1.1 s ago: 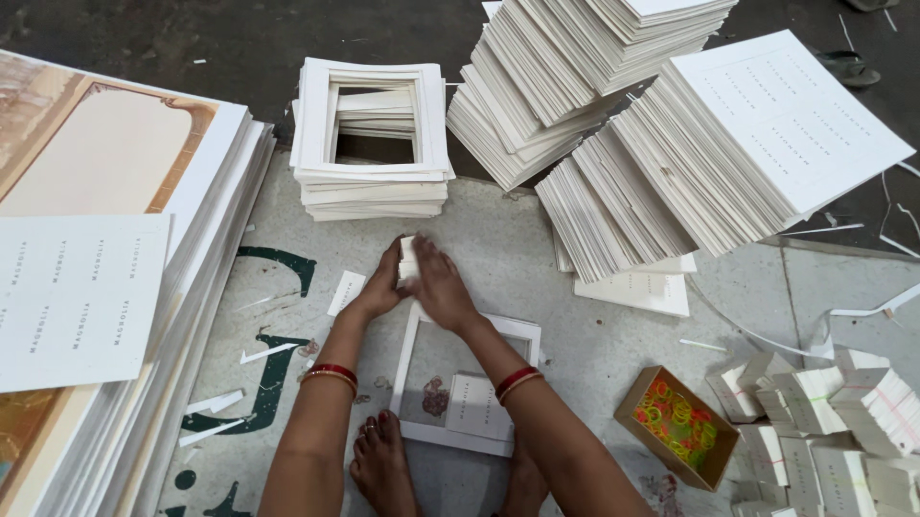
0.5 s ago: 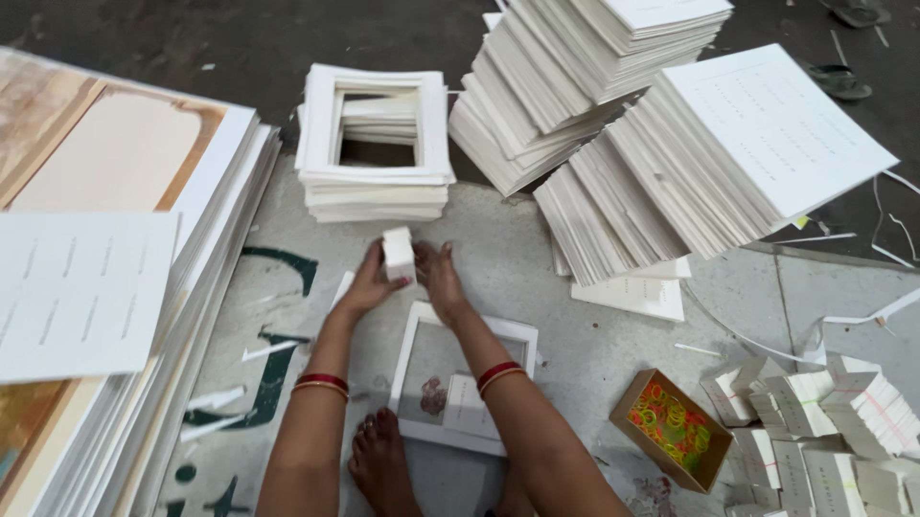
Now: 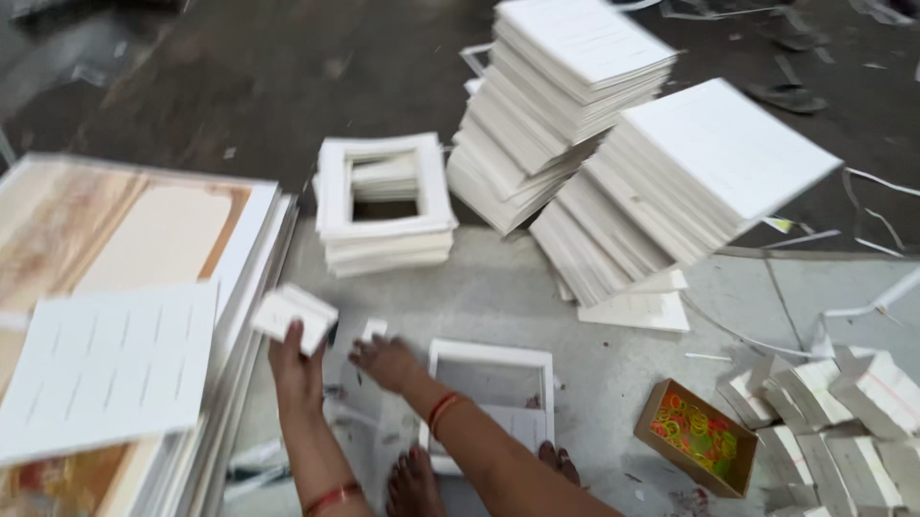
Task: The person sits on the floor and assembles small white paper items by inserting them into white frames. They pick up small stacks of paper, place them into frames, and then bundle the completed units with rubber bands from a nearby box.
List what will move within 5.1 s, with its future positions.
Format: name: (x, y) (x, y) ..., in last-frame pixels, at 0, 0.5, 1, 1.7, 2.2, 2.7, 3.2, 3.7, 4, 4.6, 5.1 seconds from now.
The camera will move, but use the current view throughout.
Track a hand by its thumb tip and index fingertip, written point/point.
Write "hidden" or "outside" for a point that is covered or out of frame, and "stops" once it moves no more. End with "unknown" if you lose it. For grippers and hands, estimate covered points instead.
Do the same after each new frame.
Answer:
thick stack of small white cards: (295, 317) (349, 333) (451, 334) (420, 337) (436, 347) (418, 342) (412, 339) (409, 339) (417, 341) (411, 345) (407, 344)
single small white card: (374, 332) (422, 320) (452, 329) hidden hidden hidden hidden hidden hidden hidden hidden
thin stack of small white cards: (496, 422) (496, 422) (496, 422) (496, 422) (496, 422) (496, 422) (496, 422) (492, 428) (489, 431) stops
left hand: (294, 304)/(277, 284) (363, 314)/(348, 304) (468, 318)/(450, 298) (417, 302)/(417, 286) (438, 309)/(432, 296) (416, 305)/(409, 294) (409, 306)/(404, 300) (408, 307)/(404, 304) (419, 310)/(415, 308) (411, 317)/(409, 312) (410, 314)/(406, 312)
right hand: (364, 367)/(338, 350) (412, 300)/(410, 279) (451, 307)/(454, 298) (458, 377)/(457, 358) (452, 357)/(452, 326) (463, 432)/(439, 428) (468, 432)/(453, 437) (461, 429)/(455, 421) (454, 427)/(448, 418) (477, 431)/(455, 419) (467, 418)/(450, 412)

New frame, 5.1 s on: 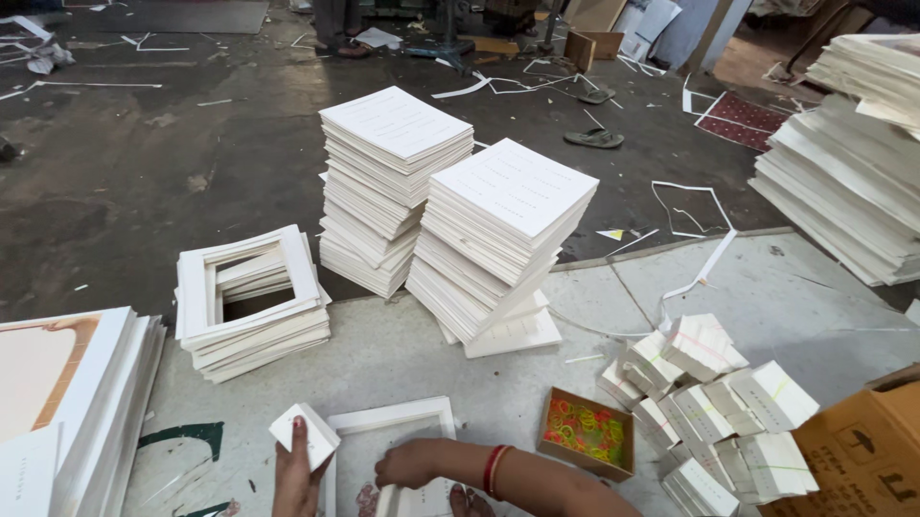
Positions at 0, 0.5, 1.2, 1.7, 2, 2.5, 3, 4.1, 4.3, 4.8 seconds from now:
thick stack of small white cards: (305, 435) (315, 413) (308, 412) (300, 415) (339, 412) (338, 407) (326, 397) (331, 399) (341, 401) (330, 397)
thin stack of small white cards: (394, 500) (345, 367) (390, 338) (390, 388) (392, 391) (338, 405) hidden hidden hidden hidden
left hand: (298, 402)/(300, 403) (310, 365)/(276, 378) (295, 366)/(304, 368) (279, 377)/(300, 371) (331, 369)/(340, 366) (313, 365)/(333, 365) (348, 373)/(304, 361) (365, 406)/(310, 345) (360, 408)/(323, 337) (291, 387)/(313, 341)
right hand: (388, 494)/(370, 494) (362, 356)/(347, 350) (409, 322)/(393, 310) (391, 370)/(389, 355) (393, 370)/(393, 351) (352, 384)/(347, 370) (345, 414)/(339, 374) (416, 344)/(385, 295) (364, 380)/(355, 334) (356, 396)/(352, 340)

